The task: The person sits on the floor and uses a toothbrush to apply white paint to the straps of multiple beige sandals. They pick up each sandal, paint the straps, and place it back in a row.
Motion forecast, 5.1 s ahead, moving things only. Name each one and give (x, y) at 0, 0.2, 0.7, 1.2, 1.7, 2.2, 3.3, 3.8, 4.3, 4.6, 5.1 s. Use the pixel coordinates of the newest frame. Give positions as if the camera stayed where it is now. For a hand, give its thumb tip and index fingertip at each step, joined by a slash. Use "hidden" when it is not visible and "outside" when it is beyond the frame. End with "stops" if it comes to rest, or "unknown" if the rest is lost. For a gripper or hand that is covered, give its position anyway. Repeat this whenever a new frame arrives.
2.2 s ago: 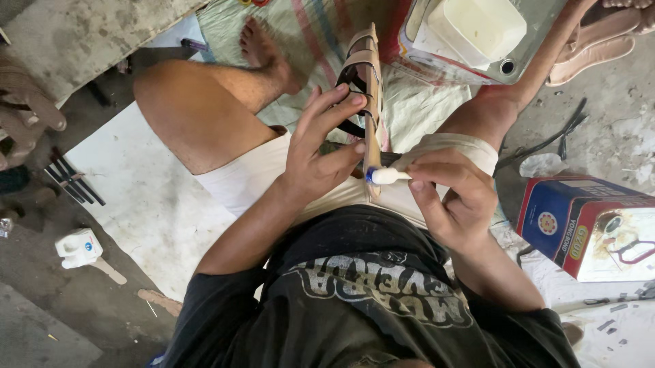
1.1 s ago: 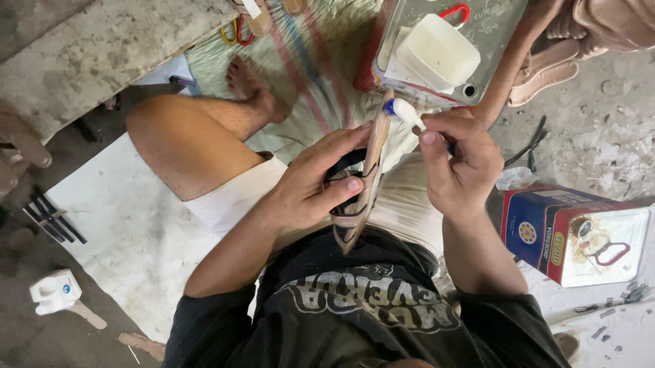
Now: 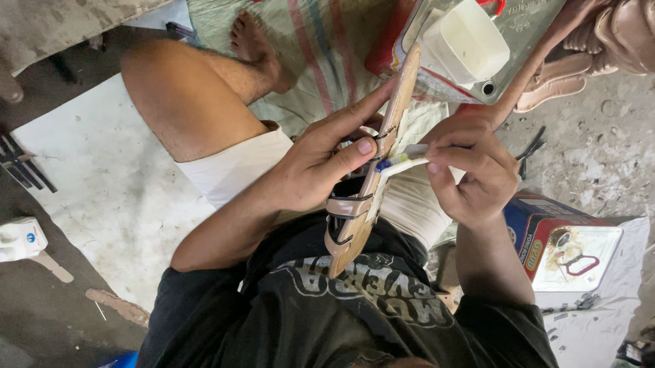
white toothbrush with blue bristles: (414, 162) (414, 164) (418, 160) (426, 197) (558, 74) (445, 154) (405, 182) (404, 193) (407, 197) (401, 200) (434, 106)
beige strappy sandal: (372, 166) (373, 165) (381, 155) (380, 145) (355, 184) (361, 146) (365, 143) (367, 146) (365, 146) (360, 146) (353, 134)
left hand: (375, 143)/(389, 79) (376, 144)/(386, 82) (376, 145)/(380, 85) (363, 141)/(356, 77) (336, 151)/(368, 161) (354, 171)/(348, 95) (362, 184)/(342, 91) (361, 177)/(345, 85) (359, 172)/(340, 82) (350, 164)/(334, 85) (338, 161)/(361, 93)
right hand: (429, 153)/(434, 154) (431, 156)/(435, 158) (431, 156)/(439, 156) (434, 193)/(433, 186) (493, 57)/(487, 56) (453, 161)/(453, 152) (416, 181)/(420, 177) (415, 185)/(418, 181) (415, 185)/(419, 182) (409, 190)/(412, 186) (412, 120)/(401, 121)

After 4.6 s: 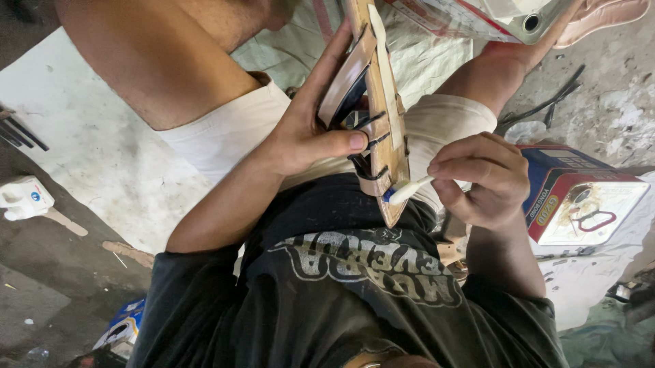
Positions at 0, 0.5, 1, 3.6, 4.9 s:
white toothbrush with blue bristles: (422, 183) (471, 60) (629, 35) (441, 4) (508, 163)
beige strappy sandal: (372, 104) (366, 90) (404, 81) outside outside
left hand: (362, 142)/(343, 36) (349, 146)/(378, 47) (367, 189)/(371, 142) outside (352, 149)/(342, 108)
right hand: (431, 170)/(436, 167) (440, 80)/(425, 79) (498, 111)/(530, 68) (403, 25)/(400, 25) (409, 154)/(450, 155)

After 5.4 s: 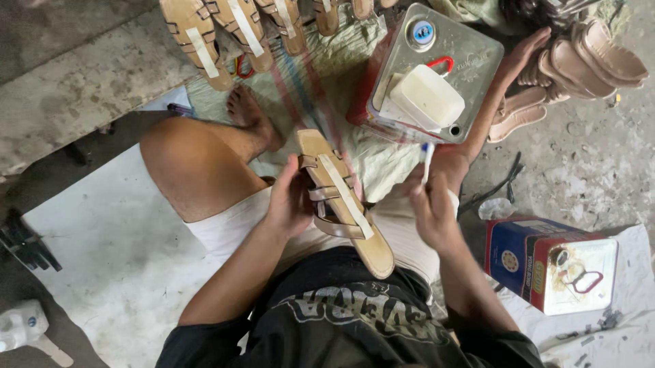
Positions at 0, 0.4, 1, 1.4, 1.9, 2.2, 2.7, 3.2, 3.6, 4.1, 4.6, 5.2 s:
white toothbrush with blue bristles: (426, 172) (429, 175) (435, 180) (401, 201) (401, 211) (402, 208) (402, 214) (406, 218) (410, 222) (413, 219) (423, 251) (477, 222)
beige strappy sandal: (343, 201) (342, 201) (344, 170) (353, 165) (353, 165) (363, 177) (375, 205) (381, 219) (381, 224) (387, 235) (379, 237) (364, 201)
left hand: (292, 158)/(345, 160) (338, 217)/(316, 163) (358, 216)/(331, 189) (362, 218)/(367, 215) (364, 222)/(368, 221) (370, 228)/(366, 224) (379, 249)/(370, 207) (383, 265)/(370, 199) (383, 271)/(367, 185) (382, 278)/(374, 180) (378, 271)/(365, 179) (371, 242)/(379, 199)
right hand: (416, 187)/(418, 178) (450, 109)/(447, 101) (444, 189)/(442, 177) (411, 207)/(413, 201) (410, 212)/(415, 208) (412, 214)/(415, 207) (412, 217)/(418, 209) (414, 220)/(420, 214) (419, 220)/(426, 214) (425, 213)/(431, 208) (436, 238)/(437, 237) (480, 230)/(473, 205)

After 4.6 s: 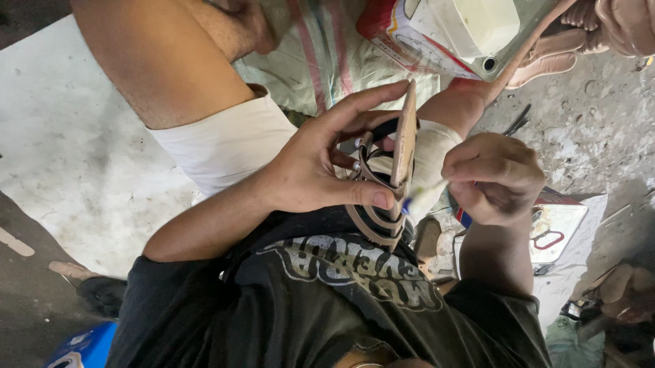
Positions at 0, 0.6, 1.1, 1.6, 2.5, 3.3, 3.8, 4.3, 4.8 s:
white toothbrush with blue bristles: (432, 192) (512, 169) (434, 195) (398, 128) (568, 48) (417, 131) (421, 137) (420, 149) (413, 166)
beige strappy sandal: (394, 169) (383, 119) (378, 121) (358, 136) (342, 165) (383, 161) (384, 159) (382, 153) (381, 150)
left hand: (385, 207)/(391, 91) (378, 172)/(408, 120) (371, 180)/(405, 124) (316, 99)/(354, 48) (317, 90)/(365, 118) (372, 128)/(376, 77) (373, 134)/(374, 74) (371, 130)/(368, 70) (366, 131)/(364, 71)
right hand: (451, 180)/(453, 179) (516, 179)/(512, 148) (459, 184)/(451, 180) (416, 129)/(420, 121) (505, 16)/(504, 6) (425, 139)/(431, 131) (436, 139)/(442, 135) (437, 150)/(442, 145) (427, 159)/(435, 158)

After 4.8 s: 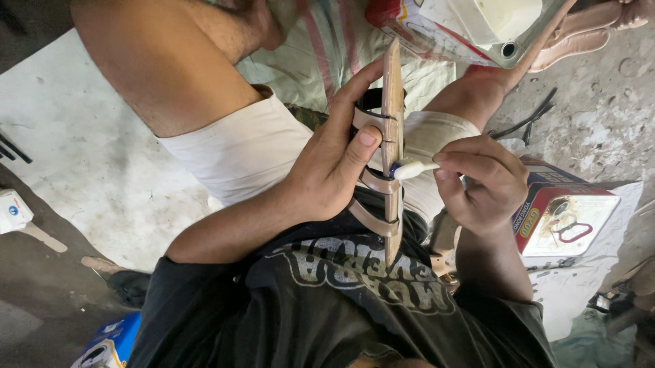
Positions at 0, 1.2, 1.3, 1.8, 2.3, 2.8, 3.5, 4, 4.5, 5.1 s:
white toothbrush with blue bristles: (425, 167) (533, 35) (530, 39) (513, 70) (424, 144) (430, 158) (451, 196) (460, 158) (432, 126) (430, 146)
beige strappy sandal: (388, 153) (361, 204) (357, 203) (370, 155) (393, 158) (391, 149) (376, 131) (377, 73) (393, 89) (388, 84)
left hand: (370, 136)/(368, 71) (337, 159)/(377, 118) (340, 174)/(372, 118) (353, 124)/(354, 67) (383, 140)/(370, 67) (380, 135)/(365, 63) (355, 131)/(323, 49) (342, 130)/(379, 91) (373, 162)/(384, 155) (376, 158)/(384, 152)
right hand: (439, 159)/(447, 158) (528, 21)/(531, 15) unknown

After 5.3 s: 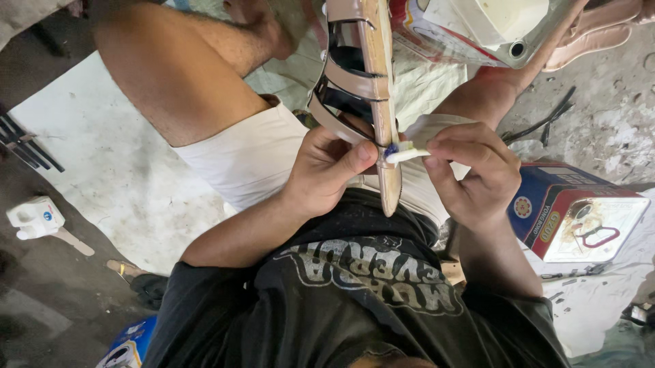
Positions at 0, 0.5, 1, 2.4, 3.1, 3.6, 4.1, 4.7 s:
white toothbrush with blue bristles: (418, 153) (424, 166) (414, 176) (500, 71) (512, 76) (404, 149) (415, 165) (450, 106)
beige strappy sandal: (368, 87) (367, 88) (363, 89) (390, 104) (355, 95) (373, 95) (385, 111) (395, 144)
left hand: (367, 150)/(383, 143) (366, 153)/(378, 148) (360, 153)/(373, 147) (391, 136)/(376, 96) (358, 124)/(344, 111) (378, 145)/(372, 150) (388, 145)/(381, 126) (388, 164)/(401, 103)
right hand: (427, 150)/(438, 146) (439, 167)/(444, 161) (434, 167)/(441, 163) (516, 83)/(519, 69) (537, 81)/(537, 73) (415, 161)/(416, 151) (422, 168)/(427, 160) (455, 119)/(461, 109)

